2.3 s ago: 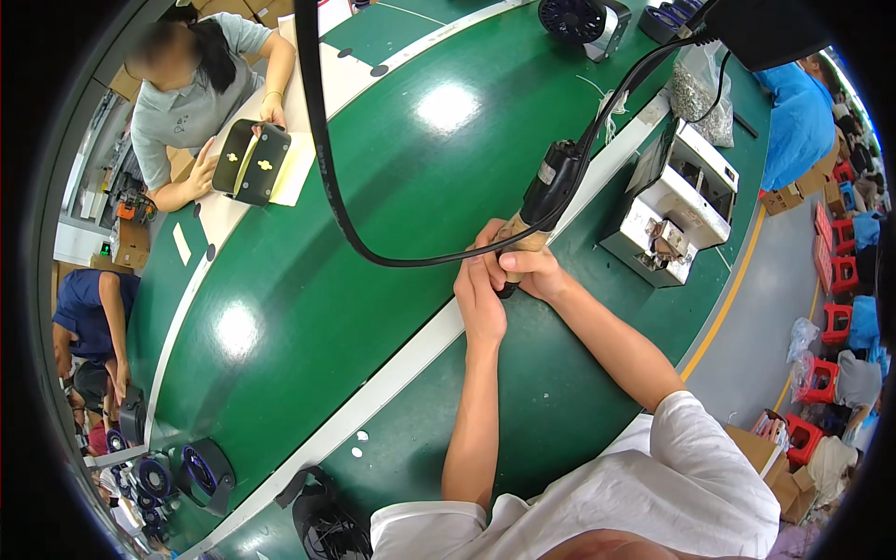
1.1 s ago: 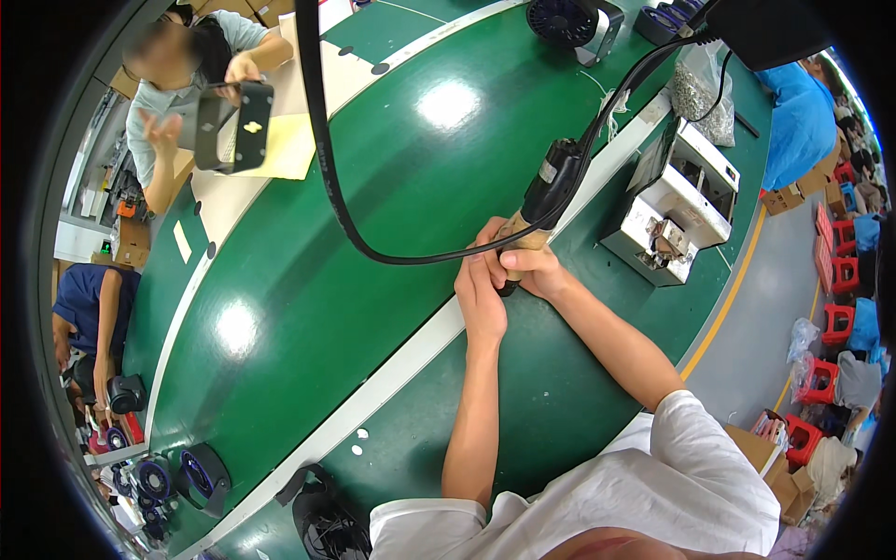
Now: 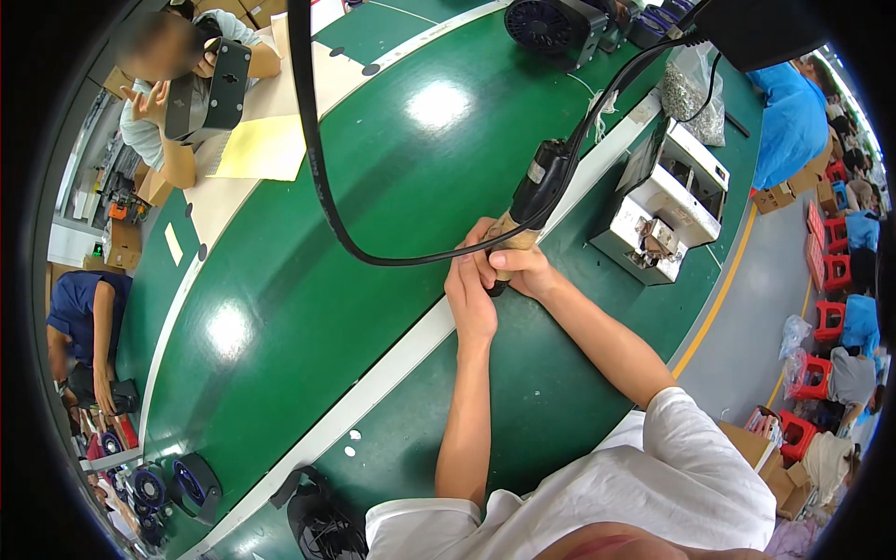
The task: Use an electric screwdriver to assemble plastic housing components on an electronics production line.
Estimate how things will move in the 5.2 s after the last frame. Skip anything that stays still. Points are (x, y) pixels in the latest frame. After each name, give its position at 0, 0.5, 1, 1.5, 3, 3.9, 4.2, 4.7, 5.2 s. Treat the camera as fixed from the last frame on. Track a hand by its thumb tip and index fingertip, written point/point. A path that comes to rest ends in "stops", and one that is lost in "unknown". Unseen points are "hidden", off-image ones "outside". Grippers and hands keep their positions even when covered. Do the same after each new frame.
black electric screwdriver with taped grip: (531, 207) (532, 209) (532, 209) (527, 206) (530, 214) (530, 215) (529, 213) (543, 216) (556, 191)
left hand: (459, 250)/(486, 242) (461, 253)/(488, 245) (460, 249)/(485, 242) (457, 252)/(471, 230) (463, 253)/(478, 230) (463, 254)/(479, 234) (462, 256)/(476, 235) (456, 246)/(465, 229) (483, 101)/(465, 52)
right hand: (492, 258)/(473, 248) (495, 260)/(475, 252) (492, 257)/(473, 249) (490, 255)/(471, 250) (493, 258)/(473, 248) (494, 264)/(474, 251) (493, 267)/(472, 250) (483, 250)/(493, 200) (505, 218)/(528, 170)

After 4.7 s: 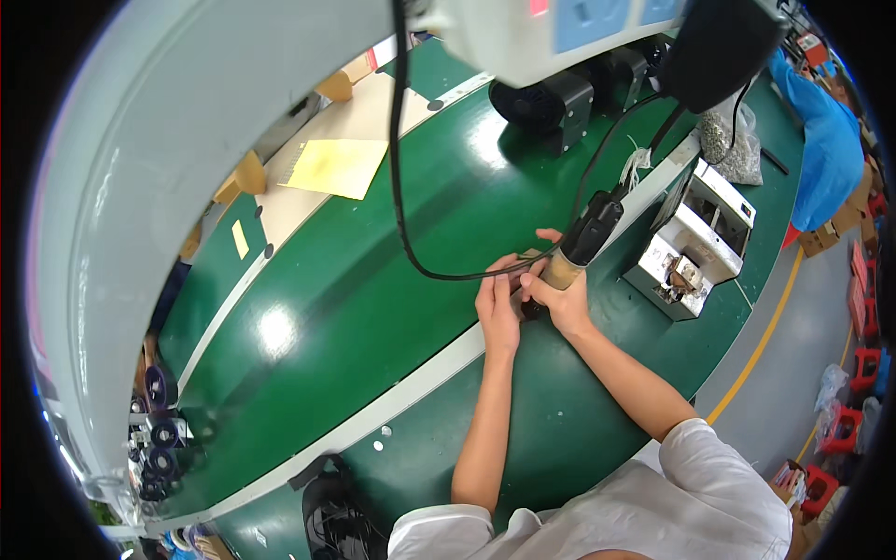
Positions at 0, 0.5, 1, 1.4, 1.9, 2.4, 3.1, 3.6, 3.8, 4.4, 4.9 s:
black electric screwdriver with taped grip: (578, 249) (592, 227) (590, 227) (667, 282) (771, 287) (743, 242) (735, 350) (715, 354) (701, 359) (789, 304) (731, 232)
gray desk fan with purple ring: (543, 108) (543, 108) (529, 115) (491, 132) (579, 391) (576, 407) (580, 414) (578, 419) (577, 423) (567, 406) (565, 369)
left hand: (500, 271)/(510, 257) (531, 142)/(515, 96) (513, 106)/(493, 75) (457, 124)/(439, 100) (548, 379)/(574, 351) (559, 395)/(582, 374) (562, 392)/(585, 370) (562, 396)/(586, 372) (561, 397)/(587, 373) (530, 363)/(524, 319) (548, 358)/(591, 377)
right hand: (522, 276)/(536, 232) (544, 249)/(569, 207) (543, 249)/(569, 206) (620, 309)/(645, 288) (719, 283)/(762, 247) (690, 248)/(709, 238) (647, 353)/(645, 364) (622, 363)/(626, 372) (607, 372)/(616, 375) (690, 304)/(742, 226) (681, 243)/(716, 217)

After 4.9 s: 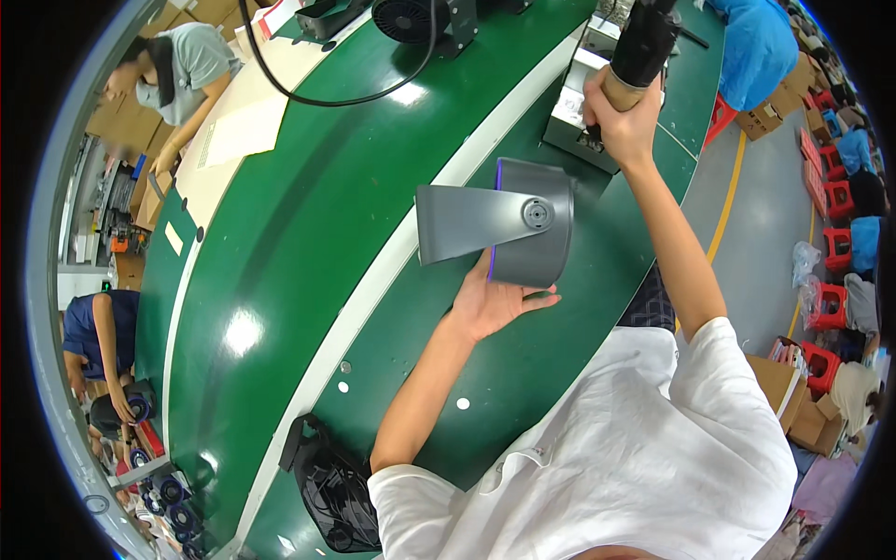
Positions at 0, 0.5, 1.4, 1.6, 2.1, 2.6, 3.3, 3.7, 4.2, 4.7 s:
black electric screwdriver with taped grip: (637, 59) (660, 56) (609, 84) (589, 76) (704, 135) (663, 147) (673, 154) (680, 174) (670, 81) (712, 76)
gray desk fan with purple ring: (507, 221) (504, 217) (502, 214) (501, 216) (399, 176) (270, 206) stops
gray desk fan with purple ring: (426, 22) (426, 22) (426, 22) (426, 22) (426, 22) (426, 22) (396, 41) (384, 67) (506, 213) (514, 227)
left hand: (493, 238)/(545, 246) (494, 232)/(544, 242) (496, 230)/(547, 241) (494, 229)/(546, 241) (375, 190)/(376, 181) (194, 182)/(181, 177) (372, 58)/(359, 26) (358, 76)/(340, 53) (493, 223)/(499, 177) (500, 230)/(510, 184)
right hand: (590, 80)/(617, 50) (587, 83)/(596, 113) (531, 137)/(548, 134) (518, 133)/(534, 119) (646, 138)/(679, 99) (618, 173)/(641, 138) (629, 179)/(656, 141) (636, 193)/(662, 155) (616, 80)/(651, 53) (667, 68)/(691, 42)

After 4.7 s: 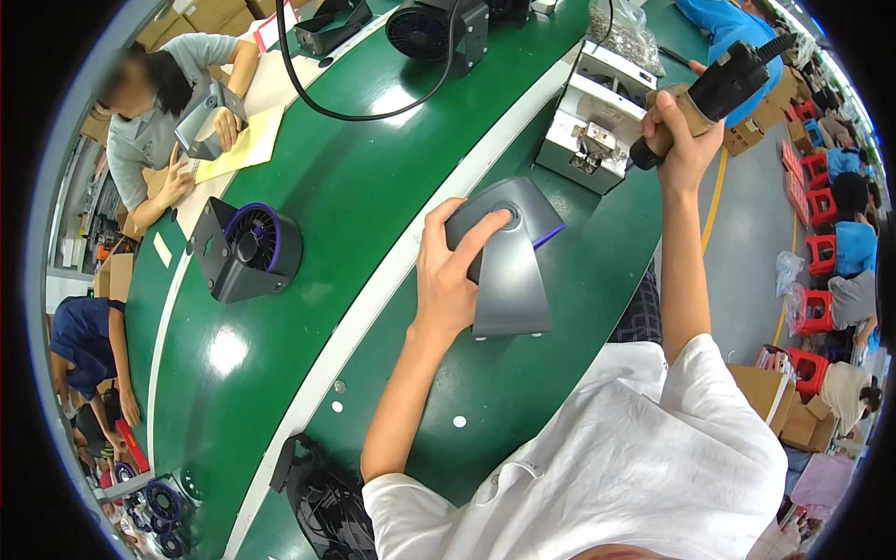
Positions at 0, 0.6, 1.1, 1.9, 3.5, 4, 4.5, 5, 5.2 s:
black electric screwdriver with taped grip: (707, 101) (628, 134) (681, 141) stops
gray desk fan with purple ring: (505, 253) (524, 246) (535, 223) stops
clear plastic bag of screws: (624, 34) (624, 34) (624, 34) (628, 56) (745, 117) (732, 98) (723, 85) (726, 77) (729, 80)
left hand: (491, 255)/(503, 210) (479, 266)/(476, 196) (451, 314)/(397, 248) (753, 265)/(763, 198) (738, 15)/(722, 36) outside/(670, 19) outside/(656, 20) stops
right hand: (662, 92)/(687, 65) (576, 164)/(600, 125) (665, 122)/(665, 88) (641, 49)/(641, 47) (738, 177)/(741, 155) (740, 143)/(744, 116) (738, 134)/(742, 104) (736, 132)/(744, 101) (735, 125)/(743, 95)

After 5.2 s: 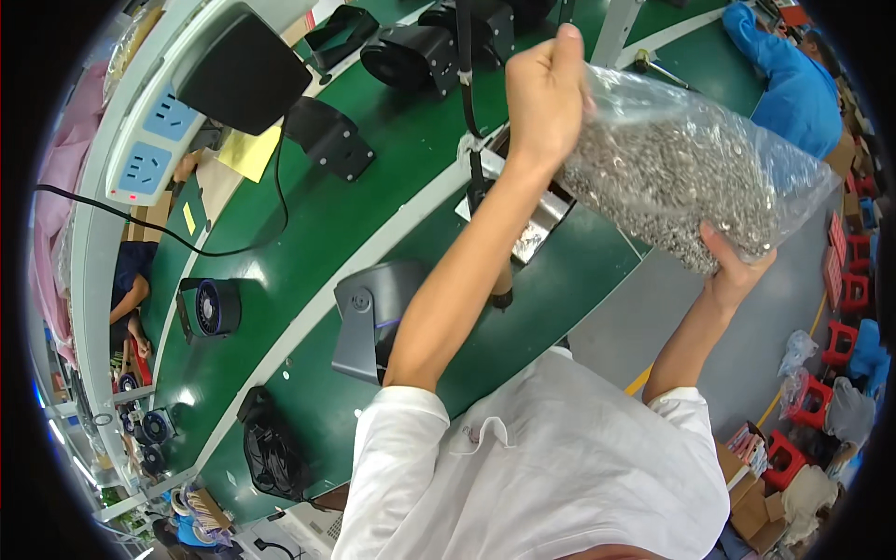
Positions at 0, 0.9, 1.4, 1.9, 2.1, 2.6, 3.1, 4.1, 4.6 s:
left hand: (577, 30)/(583, 87) (567, 34)/(576, 95) (565, 35)/(576, 91) (587, 28)/(596, 81) (584, 30)/(594, 81) (570, 31)/(577, 74) (605, 103)/(589, 108) (592, 101)/(579, 110) (617, 157)/(593, 134)
right hand: (703, 224)/(736, 182) (713, 228)/(742, 194) (717, 209)/(746, 178) (728, 207)/(754, 178) (728, 203)/(756, 172) (726, 201)/(754, 172) (724, 204)/(748, 178) (728, 194)/(749, 173) (728, 189)/(747, 168)

